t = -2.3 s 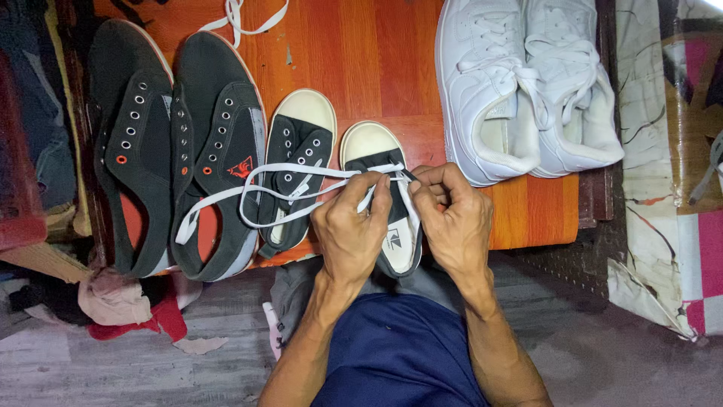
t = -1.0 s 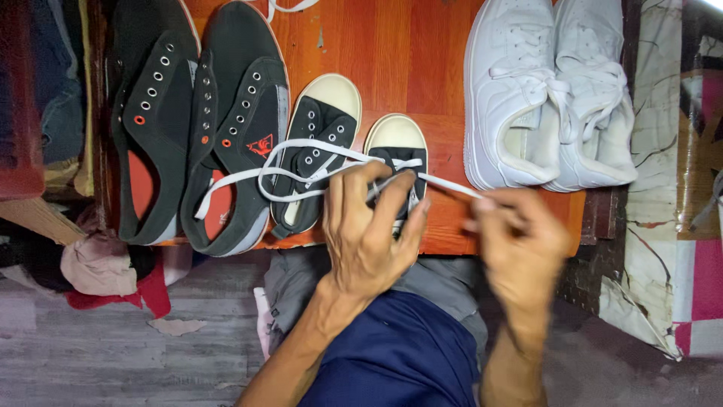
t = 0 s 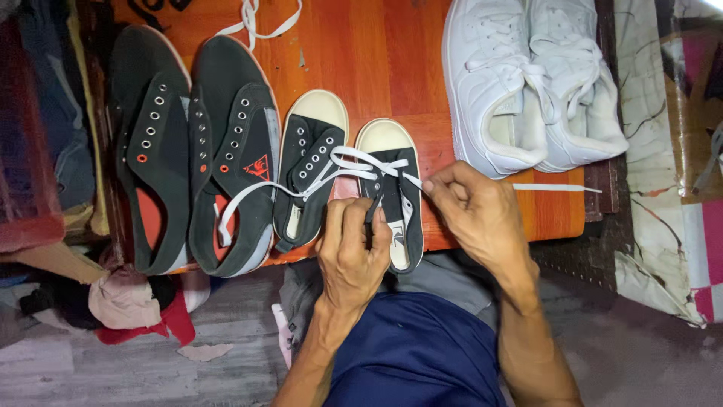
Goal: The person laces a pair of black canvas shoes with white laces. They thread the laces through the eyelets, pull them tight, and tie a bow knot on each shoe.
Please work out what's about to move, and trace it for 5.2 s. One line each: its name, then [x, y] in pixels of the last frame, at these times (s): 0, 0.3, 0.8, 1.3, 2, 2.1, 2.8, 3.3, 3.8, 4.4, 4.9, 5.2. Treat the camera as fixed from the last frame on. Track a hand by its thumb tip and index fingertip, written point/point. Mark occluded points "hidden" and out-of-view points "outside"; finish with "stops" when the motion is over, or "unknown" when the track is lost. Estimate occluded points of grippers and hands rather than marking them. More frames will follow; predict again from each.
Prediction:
white shoelace: [384, 168] [395, 175] [391, 172] [377, 174] [381, 172] [382, 172] [411, 169] [403, 169] [389, 169] [368, 175] stops
left hand: [379, 211]/[371, 202] [381, 211]/[374, 203] [367, 162]/[353, 167] [353, 179]/[345, 184] [359, 177]/[352, 182] [351, 179]/[348, 186] [391, 177]/[392, 167] [383, 210]/[383, 199] [401, 217]/[371, 182] [356, 204]/[361, 186] [360, 202]/[362, 187] [353, 198]/[361, 171]
right hand: [429, 182]/[436, 188] [501, 202]/[499, 210] [440, 181]/[429, 171] [412, 184]/[422, 197] [411, 180]/[425, 189] [419, 177]/[434, 187] [593, 190]/[596, 177] [592, 190]/[599, 181] [439, 186]/[436, 175] [387, 195]/[388, 185] [385, 193]/[388, 185] [388, 190]/[397, 175]

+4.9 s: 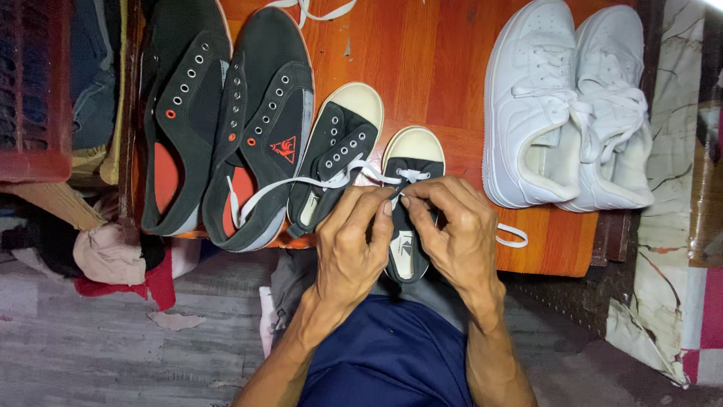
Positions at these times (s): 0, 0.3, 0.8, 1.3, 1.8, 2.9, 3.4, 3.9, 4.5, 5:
white shoelace: [395, 179] [399, 180] [390, 181] [386, 175] [362, 185] [366, 172] [358, 169] [347, 171] [344, 159] [357, 166]
left hand: [385, 203]/[389, 189] [377, 198]/[391, 172] [301, 180]/[305, 175] [389, 198]/[392, 178] [260, 185]/[261, 179] [379, 211]/[378, 210] [370, 206]/[376, 193] [372, 177]/[395, 165] [228, 169]/[211, 138] [385, 184]/[390, 167]
right hand: [408, 199]/[413, 191] [411, 196]/[425, 182] [445, 188]/[451, 183] [466, 206]/[473, 200] [441, 227]/[446, 221] [425, 184]/[424, 169] [392, 189]/[391, 172] [387, 182]/[385, 185] [399, 161]/[394, 178] [392, 175]/[386, 183]

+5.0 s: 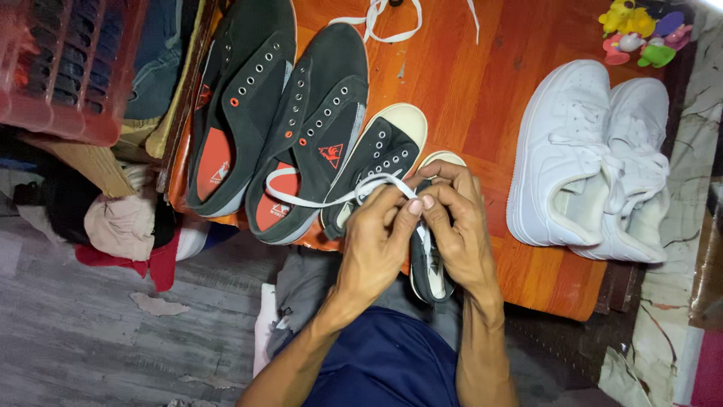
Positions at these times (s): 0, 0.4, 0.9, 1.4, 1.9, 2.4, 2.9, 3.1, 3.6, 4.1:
white shoelace: [390, 181] [393, 190] [350, 182] [332, 188] [364, 188] [411, 186] [431, 206] [434, 204] [409, 188] [407, 190]
left hand: [416, 202]/[420, 188] [364, 176]/[377, 178] [231, 139]/[249, 138] [148, 146]/[164, 139] [248, 163]/[252, 154] [422, 206]/[438, 191] [455, 228]/[453, 217] [442, 218]/[441, 219] [457, 206]/[454, 203] [449, 210]/[446, 206]
right hand: [423, 196]/[413, 202] [418, 196]/[413, 210] [412, 200]/[407, 207] [415, 203]/[417, 210] [433, 194]/[432, 185] [458, 229]/[453, 218] [462, 232]/[462, 225] [462, 232]/[472, 217] [450, 226]/[468, 208] [464, 223]/[469, 225]

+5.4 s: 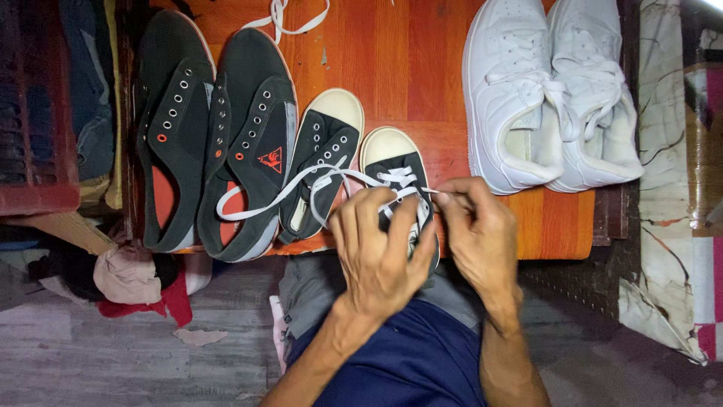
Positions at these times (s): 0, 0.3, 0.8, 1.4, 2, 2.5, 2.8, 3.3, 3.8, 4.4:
small black canvas shoe with cream toe cap: [399, 199] [398, 199] [401, 200] [401, 200] [401, 200] [401, 200] [402, 195] [400, 169] stops
white shoelace: [367, 180] [392, 189] [399, 190] [400, 188] [398, 188] [402, 189] [404, 188] [417, 151] [407, 151] [404, 156]
left hand: [428, 221]/[412, 199] [411, 222]/[393, 211] [401, 222]/[383, 211] [385, 194]/[375, 193] [392, 198]/[375, 205] [392, 214]/[368, 212] [407, 216]/[391, 205] [355, 176]/[356, 163] [474, 244]/[479, 209] [457, 227]/[461, 223]
right hand: [443, 194]/[445, 190] [591, 211]/[594, 211] [496, 211]/[491, 195] [446, 191]/[454, 195] [427, 199]/[440, 201] [460, 201]/[461, 189] [525, 215]/[534, 205] [539, 231]/[547, 224] [484, 239]/[491, 224] [542, 226]/[525, 213]

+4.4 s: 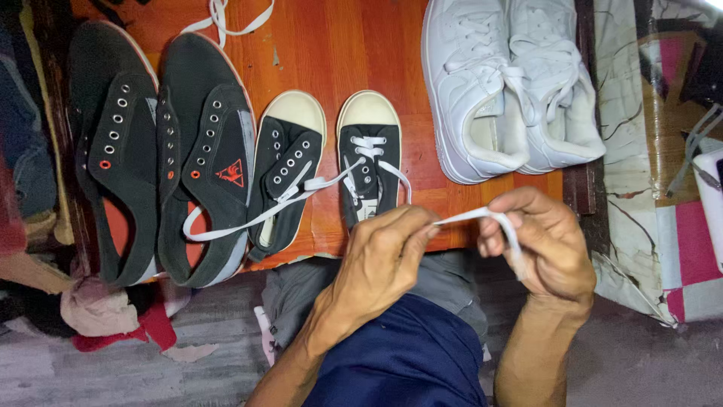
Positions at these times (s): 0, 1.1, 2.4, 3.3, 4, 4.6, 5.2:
white shoelace: [368, 158] [365, 159] [354, 164] [364, 167] [349, 171] [324, 179] [332, 180]
left hand: [428, 228]/[431, 223] [425, 229]/[422, 222] [336, 183]/[335, 173] [344, 177]/[346, 172] [295, 191]/[295, 162] [273, 190]/[270, 192] [335, 193]/[322, 147]
right hand: [513, 218]/[495, 205] [442, 154]/[424, 162] [369, 176]/[372, 167] [367, 181]/[376, 177] [409, 191]/[415, 190] [376, 202]/[394, 212] [367, 163]/[351, 153]

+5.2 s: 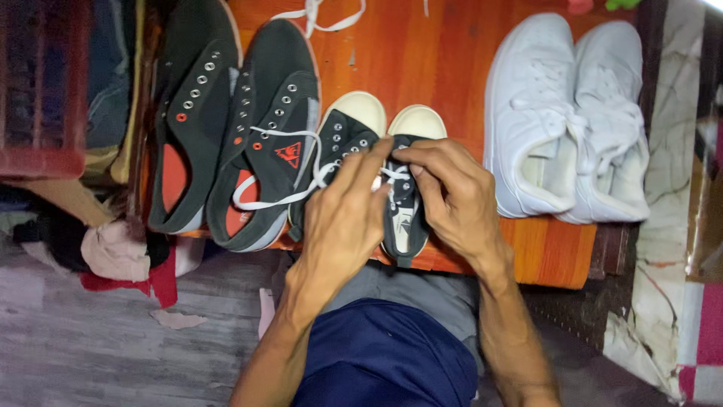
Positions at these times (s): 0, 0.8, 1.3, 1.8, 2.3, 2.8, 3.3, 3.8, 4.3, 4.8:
white shoelace: [384, 175] [380, 181] [389, 156] [358, 160] [385, 190] [388, 204] [409, 190] [410, 193] [408, 197] [399, 198]
left hand: [386, 186]/[386, 142] [402, 224]/[401, 214] [425, 197]/[415, 162] [289, 115]/[323, 119] [385, 172]/[386, 181] [376, 197]/[386, 208] [420, 209]/[419, 189] [422, 213]/[419, 211] [379, 161]/[400, 170] [409, 208]/[403, 208]
right hand: [418, 168]/[406, 156] [396, 171]/[399, 164] [474, 159]/[463, 151] [592, 250]/[570, 241] [424, 213]/[420, 203] [445, 209]/[433, 207] [407, 226]/[423, 208] [453, 211]/[462, 199] [471, 202]/[475, 192] [432, 210]/[440, 199]

